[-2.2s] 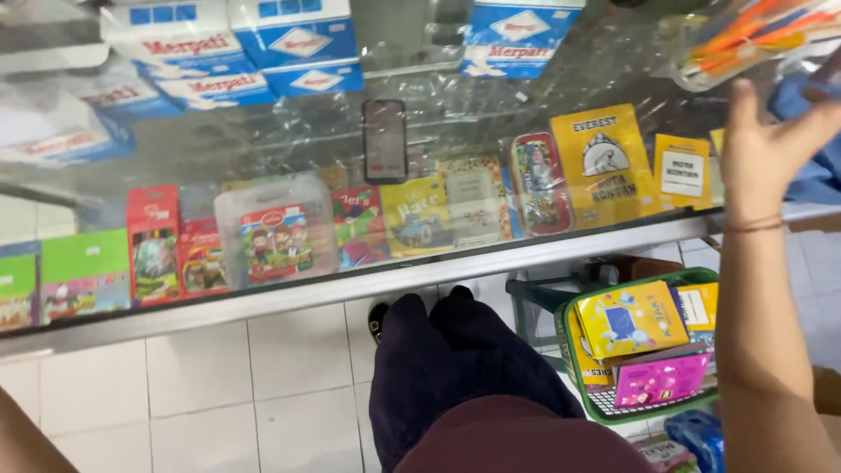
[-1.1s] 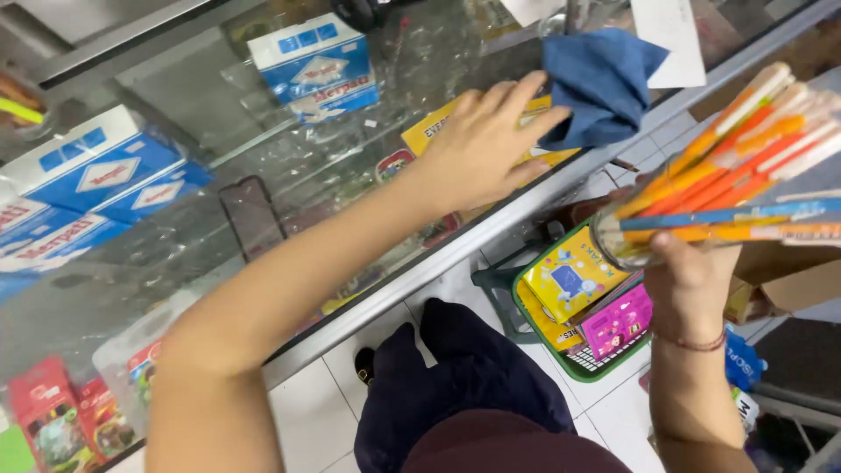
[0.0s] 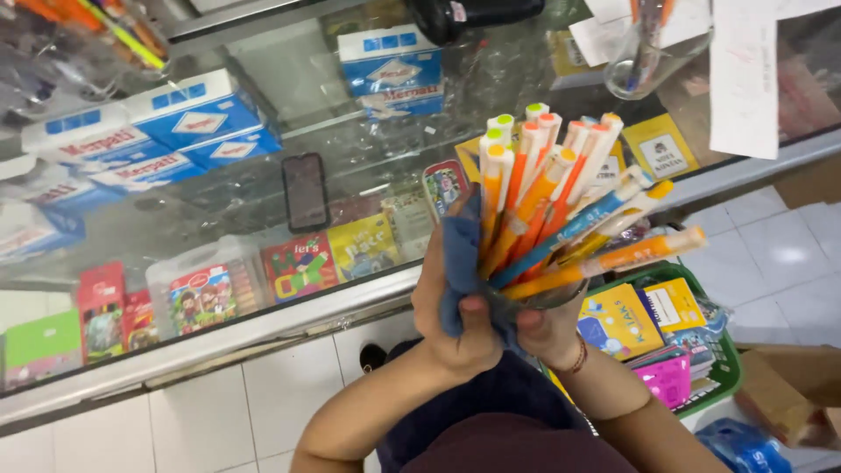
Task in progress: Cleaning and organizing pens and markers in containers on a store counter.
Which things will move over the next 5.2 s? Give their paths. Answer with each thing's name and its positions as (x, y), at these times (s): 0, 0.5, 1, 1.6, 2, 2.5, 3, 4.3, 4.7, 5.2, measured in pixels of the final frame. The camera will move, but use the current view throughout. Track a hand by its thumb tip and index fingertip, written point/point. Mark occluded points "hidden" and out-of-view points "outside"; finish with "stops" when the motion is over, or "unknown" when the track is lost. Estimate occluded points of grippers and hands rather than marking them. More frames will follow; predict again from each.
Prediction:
clear glass of orange and green pens with white caps: (545, 236) (523, 225) (532, 210) (474, 244) (466, 249) (438, 254) (386, 291) (192, 305) (163, 343) (90, 360)
blue cloth: (463, 269) (492, 348) (441, 306) (413, 325) (362, 349) (349, 321) (387, 392) outside outside outside
left hand: (480, 298)/(467, 220) (500, 374)/(491, 347) (438, 277)/(442, 250) (440, 363)/(433, 306) (335, 310)/(372, 244) (343, 340)/(347, 292) (324, 323)/(336, 274) (73, 435)/(55, 382) (10, 446)/(45, 398) (51, 398)/(86, 376)
right hand: (523, 314)/(532, 229) (595, 273)/(496, 196) (460, 291)/(470, 242) (480, 278)/(453, 226) (491, 331)/(457, 250) (428, 339)/(435, 233) (438, 336)/(420, 243) (240, 355)/(242, 273) (227, 394)/(192, 290) outside

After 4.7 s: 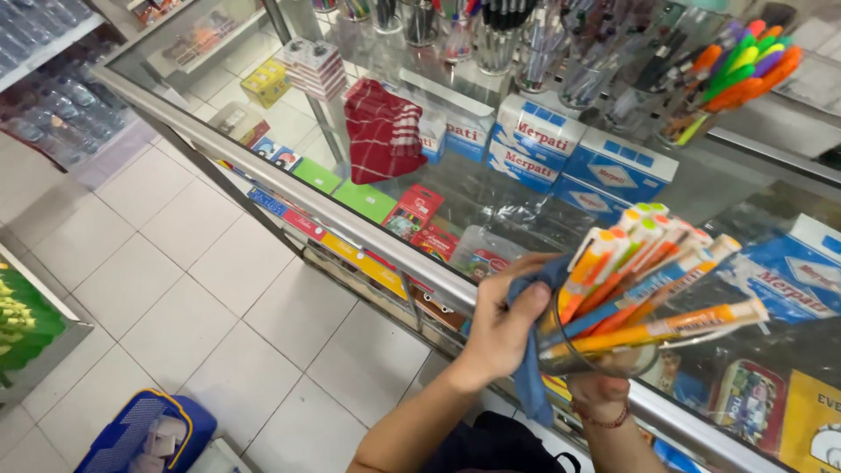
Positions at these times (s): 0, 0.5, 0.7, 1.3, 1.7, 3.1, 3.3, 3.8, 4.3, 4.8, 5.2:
clear glass of orange and green pens with white caps: (618, 309) (583, 276) (586, 273) (593, 293) (588, 293) (547, 323) (542, 290) (560, 307) (576, 308) (574, 293) (668, 286)
blue cloth: (532, 335) (507, 320) (489, 317) (473, 216) stops
red checkered cloth: (384, 131) (384, 131) (384, 131) (384, 131) (437, 193) (470, 299) (472, 304) (492, 321) (499, 290) (499, 281) (511, 301)
left hand: (545, 286)/(566, 276) (502, 261)/(514, 266) (499, 270)/(510, 267) (464, 166)/(436, 104) (451, 232)/(425, 163) (438, 351)/(457, 288) (471, 381)/(466, 317) (469, 398)/(469, 336) (500, 318)/(503, 265) (506, 356)/(496, 257) (483, 332)/(495, 298)
right hand: (619, 382)/(619, 286) (509, 315)/(529, 246) (519, 301)/(553, 240) (559, 321)/(581, 284) (570, 336)/(582, 276) (581, 393)/(558, 273) (581, 344)/(575, 279) (525, 326)/(551, 247) (516, 341)/(555, 245) (548, 308)/(566, 284) (666, 329)/(649, 268)

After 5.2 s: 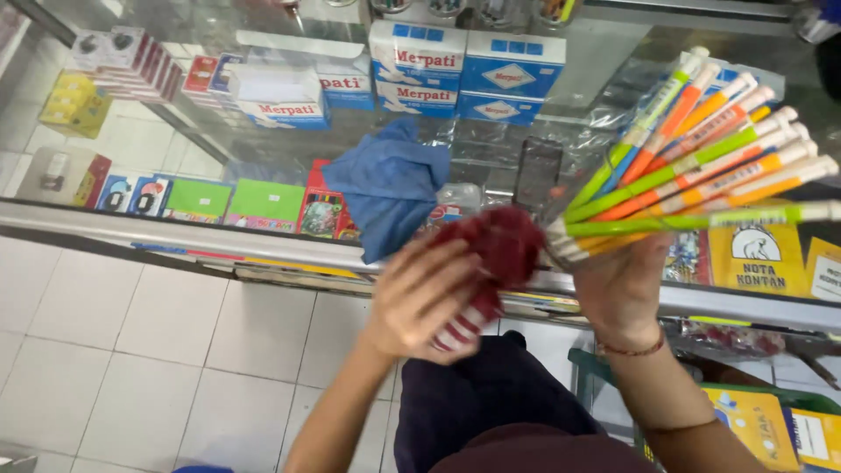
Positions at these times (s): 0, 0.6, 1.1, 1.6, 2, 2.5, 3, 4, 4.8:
clear glass of orange and green pens with white caps: (644, 191) (754, 43) outside outside outside stops
blue cloth: (388, 184) (388, 184) (388, 184) (388, 184) (388, 184) (388, 184) (399, 177) (422, 163) (607, 263)
red checkered cloth: (480, 263) (332, 131) stops
clear glass of orange- and blue-capped pens: hidden hidden hidden hidden outside outside outside (774, 205) (605, 187)
left hand: (469, 318)/(467, 281) (456, 110)/(436, 54) outside outside (624, 19)/(621, 6) outside outside (476, 203)/(442, 152) (652, 336)/(628, 255)
right hand: (667, 247)/(612, 173) (689, 71)/(719, 38) (608, 8)/outside outside (631, 36)/outside outside outside (814, 248)/(781, 180) (701, 309)/(610, 205)

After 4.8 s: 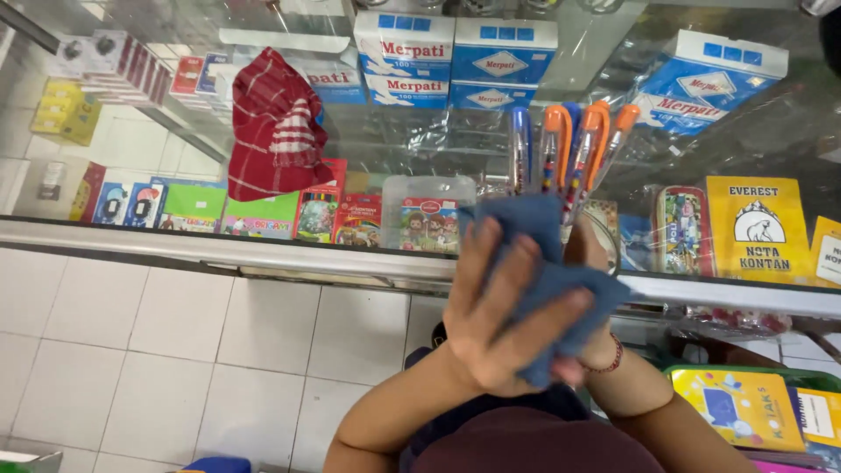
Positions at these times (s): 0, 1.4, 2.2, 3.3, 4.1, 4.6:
blue cloth: (545, 276) (498, 299) (437, 308) (443, 319) (458, 338) (470, 285)
clear glass of orange- and blue-capped pens: (559, 191) (546, 230) (482, 227) (492, 255) (515, 259) (564, 235)
left hand: (578, 357)/(556, 271) (504, 339)/(460, 277) (439, 330)/(402, 260) (418, 289)/(437, 275) (467, 333)/(445, 271) (460, 286)/(465, 244)
right hand: (633, 327)/(559, 211) (502, 295)/(529, 223) (500, 335)/(502, 212) (515, 364)/(506, 242) (514, 337)/(498, 236) (481, 333)/(515, 221)

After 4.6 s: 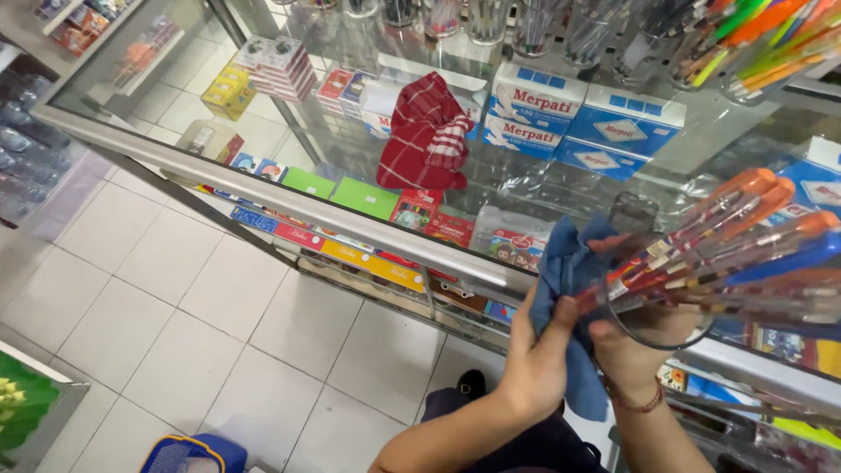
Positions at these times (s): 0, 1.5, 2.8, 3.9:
blue cloth: (572, 302) (515, 199) stops
red checkered cloth: (424, 135) (684, 288) (825, 367) (786, 357)
clear glass of orange- and blue-capped pens: (670, 282) (772, 296) outside outside
left hand: (568, 297)/(573, 265) (680, 365)/(654, 245) outside outside
right hand: (598, 330)/(642, 246) (741, 369)/(704, 278) outside outside

